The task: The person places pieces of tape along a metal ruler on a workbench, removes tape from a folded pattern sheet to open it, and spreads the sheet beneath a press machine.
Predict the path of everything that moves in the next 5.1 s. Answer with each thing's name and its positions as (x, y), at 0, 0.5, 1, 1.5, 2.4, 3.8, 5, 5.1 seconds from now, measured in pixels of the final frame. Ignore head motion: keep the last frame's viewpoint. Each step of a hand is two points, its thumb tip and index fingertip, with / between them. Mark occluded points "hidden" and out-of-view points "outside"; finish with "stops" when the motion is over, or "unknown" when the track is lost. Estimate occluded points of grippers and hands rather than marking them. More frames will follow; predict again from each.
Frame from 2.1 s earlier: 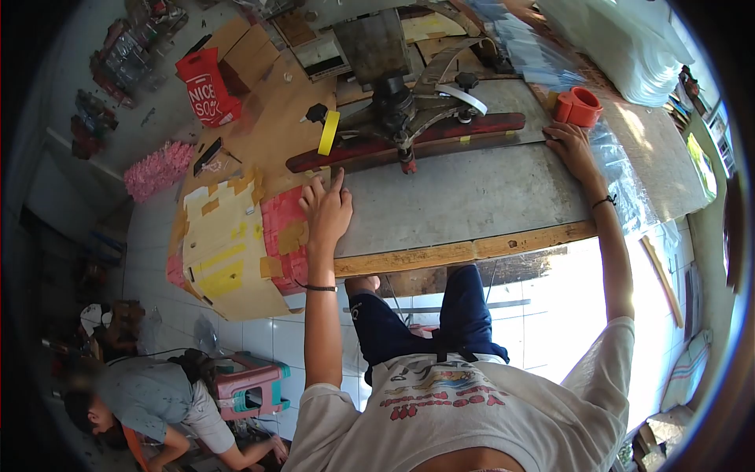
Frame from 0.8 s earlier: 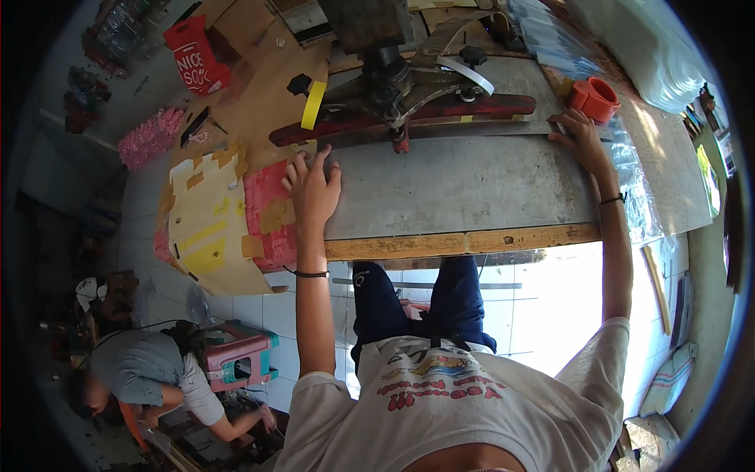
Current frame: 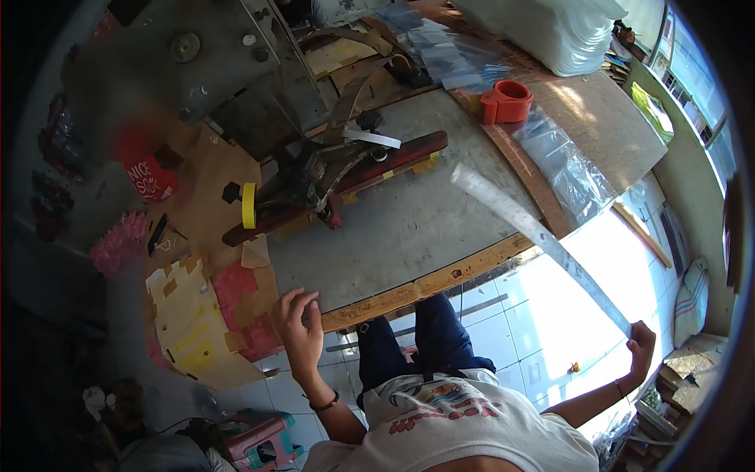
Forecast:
long metal ruler: (545, 240) (603, 155) (564, 122) (564, 122) hidden hidden hidden hidden
cream pattern sheet with yellow tape: (192, 323) (192, 323) (192, 323) (192, 323) (192, 323) (208, 348) (201, 342) (202, 342)
red pattern sheet with dark lines: (239, 307) (239, 307) (239, 307) (239, 307) (239, 307) (239, 307) (250, 341) (250, 340)
left hand: (308, 302)/(308, 293) (312, 300)/(312, 292) (308, 300)/(310, 293) (306, 299)/(305, 294) (233, 391)/(248, 385) (230, 411)/(226, 398) (225, 412)/(222, 396) (224, 414)/(221, 399)
right hand: (626, 339)/(630, 332) (623, 249)/(629, 238) (606, 161)/(607, 149) (447, 171)/(440, 167) (325, 316)/(323, 312) (197, 275)/(191, 253) (196, 291)/(187, 250) (200, 297)/(189, 256)

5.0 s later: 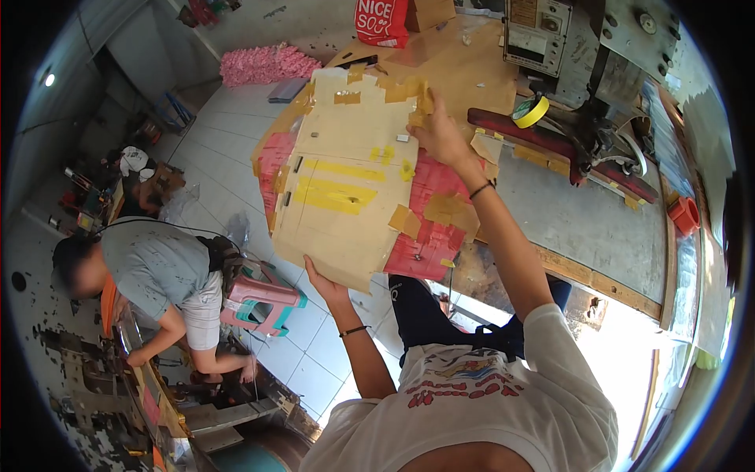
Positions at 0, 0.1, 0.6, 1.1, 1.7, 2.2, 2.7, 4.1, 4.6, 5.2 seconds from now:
cream pattern sheet with yellow tape: (346, 177) (350, 177) (357, 189) (360, 171) (370, 166) (372, 161) (373, 161) (381, 154) stops
red pattern sheet with dark lines: (427, 212) (434, 211) (443, 231) (451, 219) (471, 184) (474, 185) (474, 185) (348, 224) (330, 222) (348, 223)
left hand: (303, 256)/(312, 239) (300, 257)/(309, 241) (296, 256)/(305, 242) (316, 245)/(327, 228) (311, 236)/(316, 225) (286, 212)/(296, 205) (291, 215)/(297, 207) (288, 219)/(294, 208) (288, 217)/(292, 208) (296, 218)/(300, 212)
right hand: (412, 130)/(434, 93) (421, 137)/(445, 99) (435, 172)/(462, 129) (425, 119)/(424, 90) (352, 214)/(351, 195) (355, 212)/(351, 195) (355, 213)/(351, 197) (303, 211)/(296, 192) (293, 211)/(287, 198) (298, 207)/(297, 204)

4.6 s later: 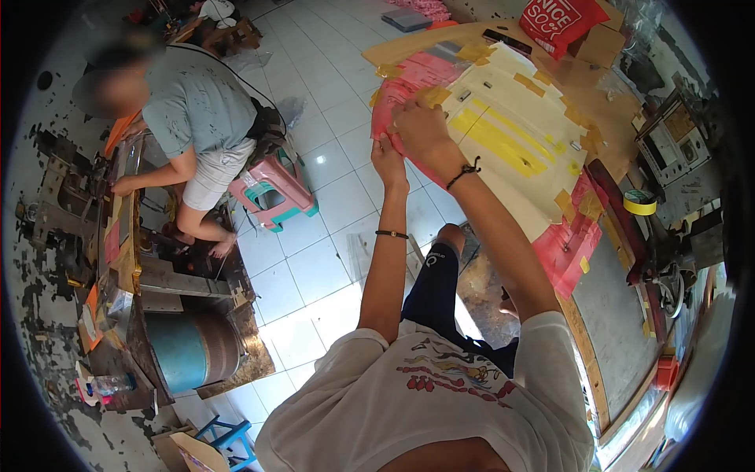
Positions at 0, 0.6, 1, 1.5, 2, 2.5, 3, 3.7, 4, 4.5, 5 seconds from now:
cream pattern sheet with yellow tape: (507, 132) (504, 132) (505, 132) (514, 130) (529, 125) (533, 129) (532, 121) (498, 132) (486, 148) (498, 149) (492, 144)
red pattern sheet with dark lines: (431, 165) (444, 176) (445, 176) (451, 170) (465, 170) (470, 175) (474, 165) (584, 217) stops
left hand: (384, 132)/(392, 126) (389, 137)/(395, 135) (389, 136)/(394, 130) (391, 136)/(400, 136) (397, 144)/(405, 140) (415, 123)/(402, 114) (423, 117)/(419, 117) (420, 126)/(413, 119) (410, 124)/(410, 110) (437, 79)/(439, 73) (436, 85)/(443, 71)
right hand: (398, 130)/(399, 114) (400, 129)/(399, 125) (400, 123)/(399, 123) (406, 112)/(404, 112) (429, 78)/(429, 74) (427, 85)/(429, 78) (439, 80)/(439, 75) (449, 114)/(447, 111) (453, 116)/(452, 111) (432, 112)/(447, 77) (432, 108)/(442, 89)

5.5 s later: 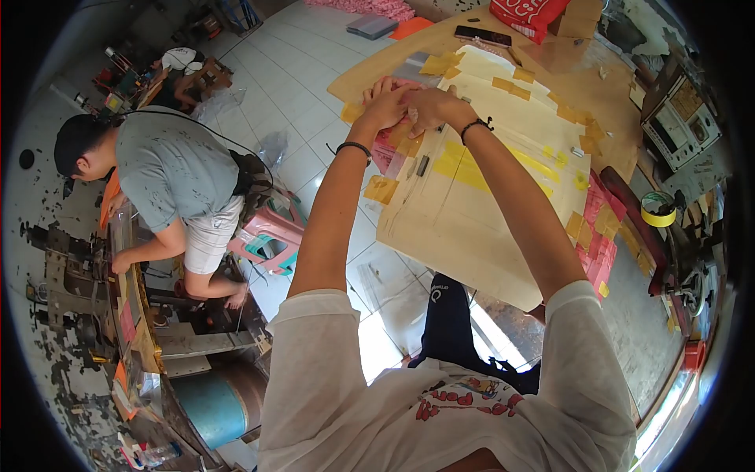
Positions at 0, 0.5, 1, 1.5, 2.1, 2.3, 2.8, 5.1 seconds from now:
right hand: (415, 142)/(414, 121) (413, 140)/(416, 126) (408, 142)/(412, 128) (410, 140)/(412, 129) (411, 145)/(417, 130) (411, 147)/(414, 125) (408, 153)/(399, 130) unknown

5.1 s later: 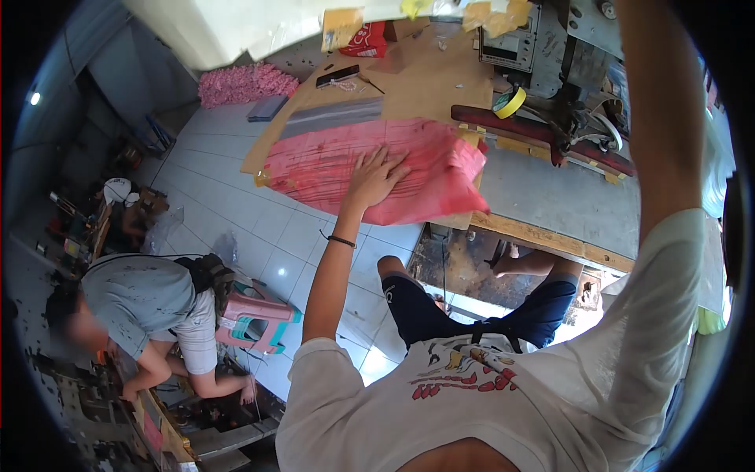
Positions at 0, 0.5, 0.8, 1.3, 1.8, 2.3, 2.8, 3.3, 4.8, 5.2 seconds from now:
red pattern sheet with dark lines: (372, 169) (372, 169) (404, 174) (423, 176) (402, 181) (386, 188) (410, 171) (435, 204) (592, 238) (592, 215)

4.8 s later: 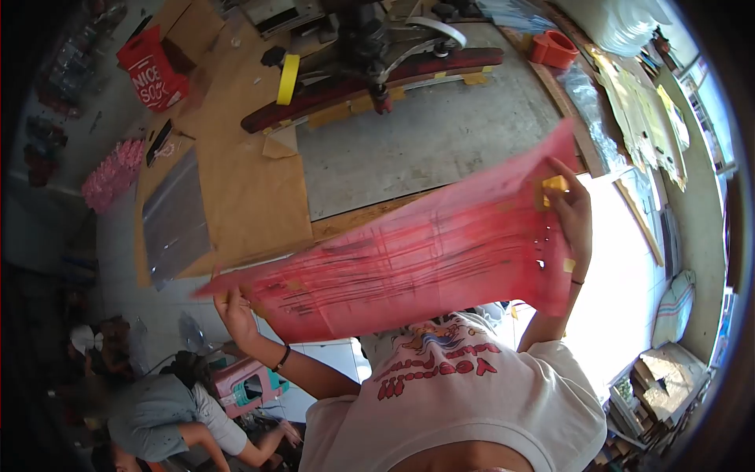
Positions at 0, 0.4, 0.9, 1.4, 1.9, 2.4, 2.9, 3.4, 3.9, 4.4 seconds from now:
red pattern sheet with dark lines: (407, 260) (403, 213) (393, 202) (392, 182) (399, 169) (397, 161) (388, 146) (390, 137) (396, 135) (398, 126)
left hand: (231, 286)/(218, 269) (230, 246)/(232, 238) (232, 231)/(236, 225) (229, 211)/(225, 193) (247, 184)/(242, 169) (246, 178)/(242, 164) (242, 149)/(240, 145) (238, 141)/(236, 141) (233, 141)/(230, 140) (235, 139)/(229, 137)
right hand: (549, 189)/(553, 161) (540, 155)/(533, 134) (536, 129)/(529, 109) (537, 112)/(528, 96) (531, 99)/(522, 83) (527, 91)/(519, 77) (514, 67)/(508, 55) (512, 78)/(512, 63) (514, 77)/(518, 61) (523, 71)/(526, 56)

